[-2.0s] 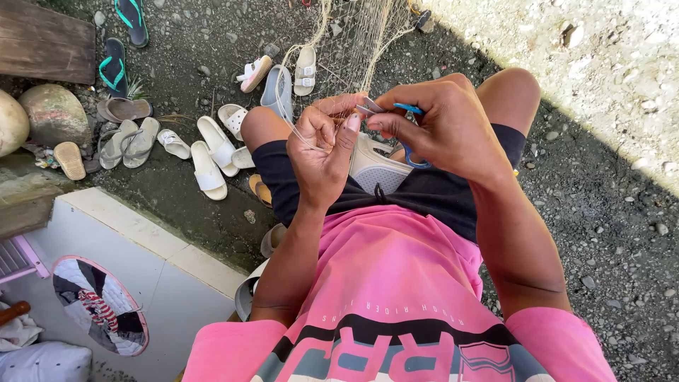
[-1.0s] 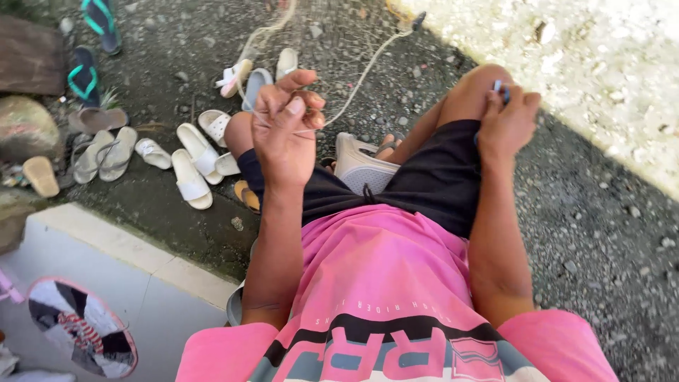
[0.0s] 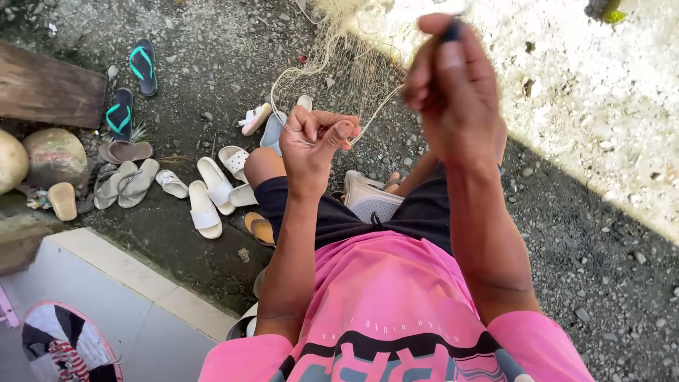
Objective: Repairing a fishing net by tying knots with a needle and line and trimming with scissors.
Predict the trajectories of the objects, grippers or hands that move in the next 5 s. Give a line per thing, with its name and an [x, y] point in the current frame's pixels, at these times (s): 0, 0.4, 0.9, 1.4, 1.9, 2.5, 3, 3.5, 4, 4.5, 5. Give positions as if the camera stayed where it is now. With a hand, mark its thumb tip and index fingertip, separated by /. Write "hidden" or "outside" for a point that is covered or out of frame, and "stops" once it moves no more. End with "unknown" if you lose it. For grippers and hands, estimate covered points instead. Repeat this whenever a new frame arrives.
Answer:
teal netting needle: [451, 34] [485, 86] [427, 60] [545, 104] [384, 158] [422, 120] [420, 136] [388, 116] [395, 113] [350, 149] [372, 138]
fishing net with white cord: [345, 66] [331, 69] [349, 67] [342, 62] [349, 77] [352, 84] [357, 85] [354, 83] [361, 79] stops
left hand: [348, 126]/[319, 135] [335, 128]/[304, 138] [381, 142]/[342, 141] [349, 127]/[314, 133] [349, 119]/[316, 137] [346, 130]/[323, 140] [359, 133]/[321, 140] [347, 126]/[318, 137] [354, 129]/[321, 135] [356, 127]/[333, 137] [355, 123]/[326, 134]
right hand: [446, 49]/[424, 25] [475, 96]/[453, 89] [433, 61]/[402, 85] [563, 114]/[503, 116] [355, 144]/[355, 131] [378, 112]/[380, 113] [388, 106]/[390, 111] [396, 116]/[376, 110] [389, 107]/[395, 109] [316, 173]/[384, 156] [368, 137]/[385, 99]

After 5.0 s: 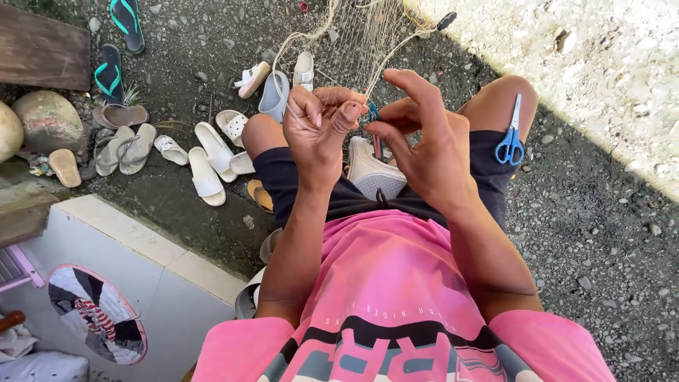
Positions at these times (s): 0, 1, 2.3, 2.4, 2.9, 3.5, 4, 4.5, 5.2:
teal netting needle: [373, 125] [402, 239] [372, 87] [385, 84] [381, 94] [350, 98] [357, 93] [339, 148] [397, 215]
fishing net with white cord: [359, 48] [345, 51] [346, 44] [347, 48] [356, 50] [360, 40] [357, 45] [355, 50] [368, 66]
left hand: [354, 107]/[321, 118] [352, 101]/[327, 134] [335, 99]/[312, 126] [335, 100]/[314, 126] [345, 106]/[320, 128] [339, 103]/[324, 130] [333, 102]/[317, 131] [327, 95]/[317, 126] [330, 112]/[314, 130]
right hand: [369, 122]/[391, 78] [365, 219]/[350, 215] [378, 85]/[367, 51] [369, 82]/[374, 68] [373, 98]/[377, 86] [357, 98]/[345, 82] [358, 112]/[371, 71] [311, 203]/[298, 211] [382, 203]/[355, 197]

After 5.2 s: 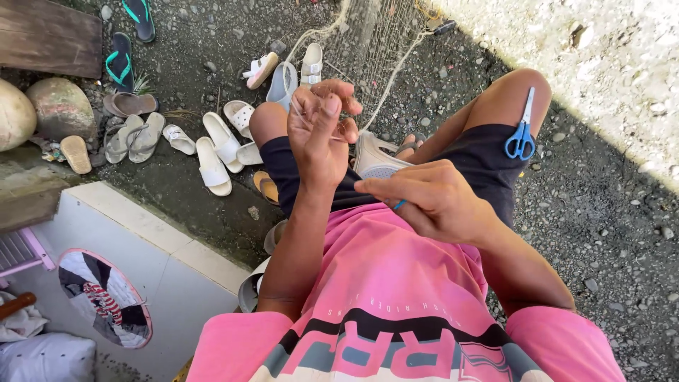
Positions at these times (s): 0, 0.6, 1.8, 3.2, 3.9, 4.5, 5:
teal netting needle: [401, 205] [396, 106] [366, 78] [469, 58] [429, 175] [397, 104] [354, 114]
fishing net with white cord: [377, 53] [365, 51] [366, 43] [359, 62] [354, 69] [356, 66] [356, 47]
left hand: [338, 100]/[321, 118] [371, 147]/[319, 127] [374, 147]/[331, 123] [375, 125]/[333, 137] [355, 127]/[325, 131] [353, 123]/[328, 136] [356, 118]/[335, 114]
right hand: [386, 192]/[360, 185] [380, 105]/[388, 97] [371, 84]/[370, 79] [435, 76]/[421, 84] [399, 193]/[383, 164] [379, 102]/[392, 102] [357, 116]/[351, 101]

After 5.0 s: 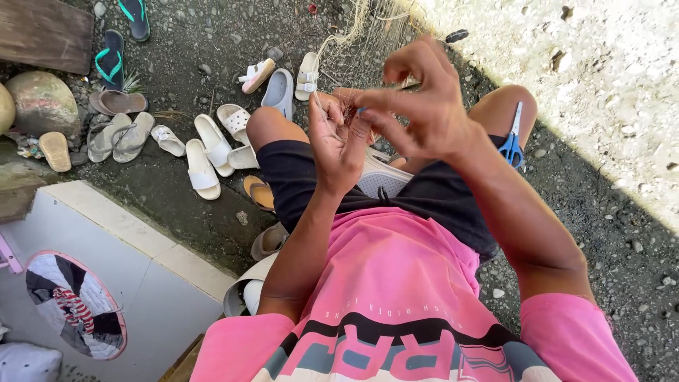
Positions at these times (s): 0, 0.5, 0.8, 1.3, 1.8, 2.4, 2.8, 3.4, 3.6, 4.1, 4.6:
teal netting needle: [366, 109] [456, 84] [506, 59] [413, 79] [403, 94] [341, 280] [406, 120] [492, 105] [443, 89] [460, 194] [385, 115]
fishing net with white cord: [366, 48] [365, 53] [366, 58] [372, 59] [376, 59] [378, 56] [375, 55] [381, 48] [378, 49] [383, 52] [386, 56]
left hand: [363, 116]/[341, 111] [373, 116]/[327, 123] [360, 112]/[325, 128] [376, 123]/[338, 135] [375, 124]/[337, 135] [357, 127]/[330, 127] [356, 119]/[336, 136] [376, 125]/[342, 138] [368, 126]/[337, 138] [378, 119]/[338, 132] [376, 137]/[325, 129]
right hand: [369, 110]/[362, 97] [432, 106]/[424, 112] [469, 68]/[451, 71] [398, 79]/[396, 69] [389, 96]/[407, 90] [335, 296]/[319, 296] [391, 112]/[396, 112] [481, 106]/[476, 108] [418, 120]/[437, 79] [419, 191]/[405, 185] [389, 108]/[392, 112]

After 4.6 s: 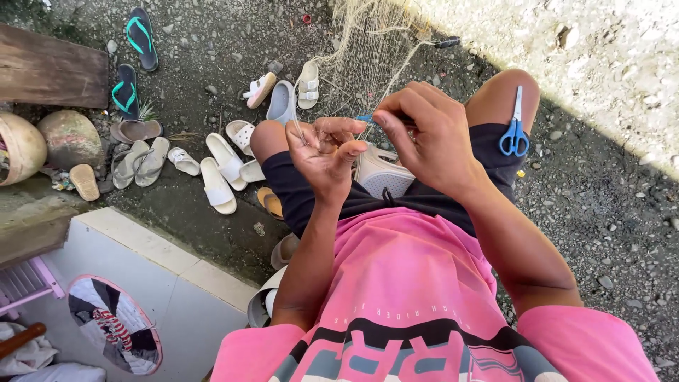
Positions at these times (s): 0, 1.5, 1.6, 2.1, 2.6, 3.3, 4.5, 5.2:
teal netting needle: [371, 119] [441, 200] [415, 159] [438, 103] [489, 101] [506, 82] [427, 141] [411, 131]
fishing net with white cord: [366, 62] [371, 50] [373, 46] [360, 49] [364, 43] [402, 48] [374, 77] [371, 75]
left hand: [365, 142]/[317, 138] [344, 127]/[329, 121] [357, 125]/[332, 120] [375, 108]/[330, 125] [387, 101]/[354, 134] [417, 108]/[394, 136] [378, 131]/[346, 145] [370, 136]/[352, 160]
right hand: [373, 112]/[378, 115] [470, 212]/[477, 208] [422, 141]/[412, 124] [459, 107]/[446, 107] [434, 114]/[421, 118] [501, 93]/[514, 91] [393, 124]/[384, 129] [380, 127]/[385, 127]

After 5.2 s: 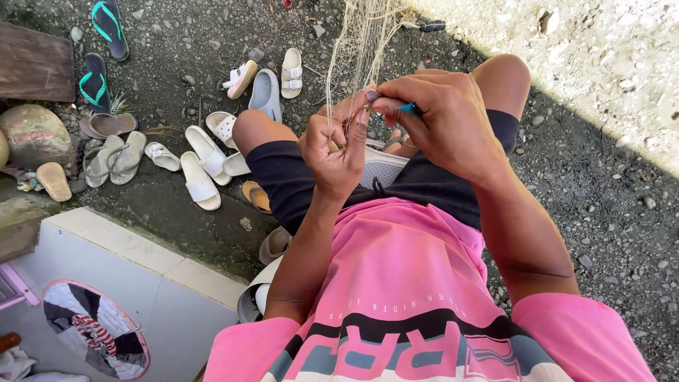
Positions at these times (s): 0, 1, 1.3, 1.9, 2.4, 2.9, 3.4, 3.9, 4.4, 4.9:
teal netting needle: [406, 108] [450, 151] [469, 153] [470, 158] [443, 156] [436, 158] [431, 159] [437, 154] [428, 155] [428, 155]
fishing net with white cord: [363, 48] [409, 83] [441, 80] [453, 88] [402, 90] [406, 96] [406, 93] [399, 89] [397, 89] [391, 96]
left hand: [362, 115]/[344, 142] [312, 114]/[326, 120] [379, 101]/[387, 106] [396, 107]/[402, 115] [326, 122]/[337, 129] [314, 127]/[326, 140] [330, 126]/[327, 143] [344, 142]/[316, 147] [350, 135]/[313, 145] [337, 145]/[316, 146]
right hand: [374, 104]/[379, 105] [450, 133]/[440, 138] [465, 143]/[455, 144] [458, 151]/[450, 151] [431, 149]/[425, 149] [418, 153]/[412, 153] [414, 154]/[407, 155] [414, 151]/[410, 152] [404, 153]/[401, 154] [409, 151]/[405, 151]

